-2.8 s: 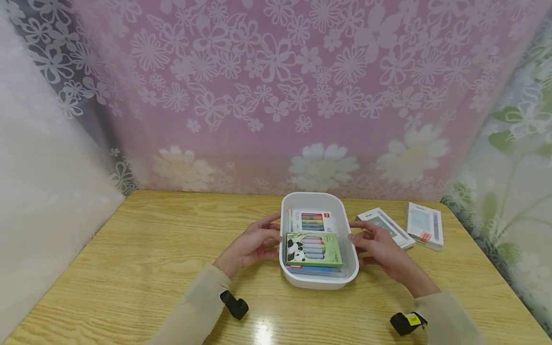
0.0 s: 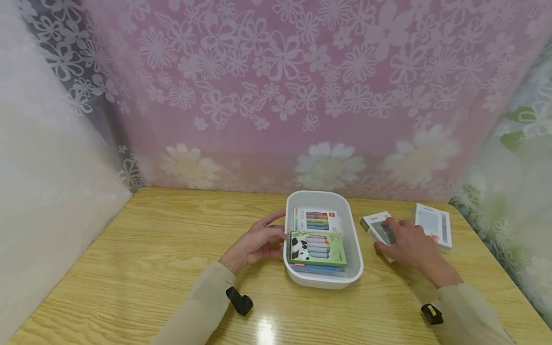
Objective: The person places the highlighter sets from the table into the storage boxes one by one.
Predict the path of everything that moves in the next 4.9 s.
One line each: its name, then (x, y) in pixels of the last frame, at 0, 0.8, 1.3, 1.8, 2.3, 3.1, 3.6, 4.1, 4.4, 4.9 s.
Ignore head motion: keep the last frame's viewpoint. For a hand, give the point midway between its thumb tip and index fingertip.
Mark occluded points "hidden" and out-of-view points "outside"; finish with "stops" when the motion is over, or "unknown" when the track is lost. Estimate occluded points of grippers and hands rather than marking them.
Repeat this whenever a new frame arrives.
white highlighter box with dark green panel: (386, 235) (385, 232) (384, 217) (369, 203) (347, 194) (320, 201) (316, 209) (317, 214) stops
right hand: (385, 234) (384, 230) (385, 217) (373, 205) (352, 198) (323, 207) (319, 213) (319, 218) (319, 220) (328, 213)

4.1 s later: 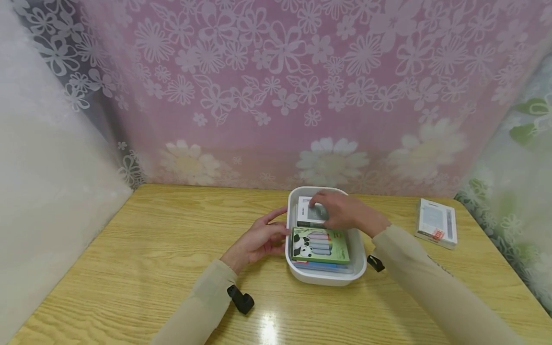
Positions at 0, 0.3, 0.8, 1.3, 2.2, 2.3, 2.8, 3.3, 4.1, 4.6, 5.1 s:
white highlighter box with pale blue panel: (436, 223) (436, 223) (436, 223) (436, 223) (436, 223) (436, 223) (436, 223) (436, 223) (435, 222) (434, 226) (414, 213)
right hand: (321, 216) (322, 218) (331, 210) (349, 200) (378, 202) (380, 202) (395, 208) (415, 210) (429, 217) (433, 217) (414, 209)

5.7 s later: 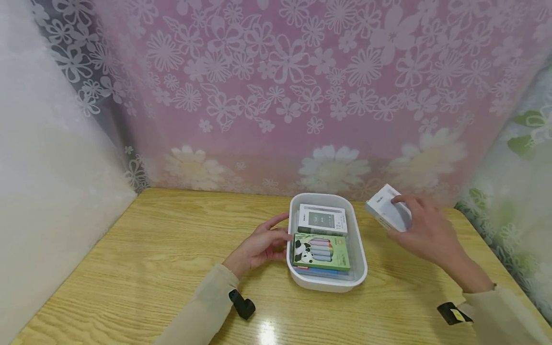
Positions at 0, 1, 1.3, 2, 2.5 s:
white highlighter box with pale blue panel: (392, 212) (345, 228) (331, 238) (320, 247) (320, 247)
right hand: (395, 216) (354, 235) (341, 243) (331, 253) (331, 254)

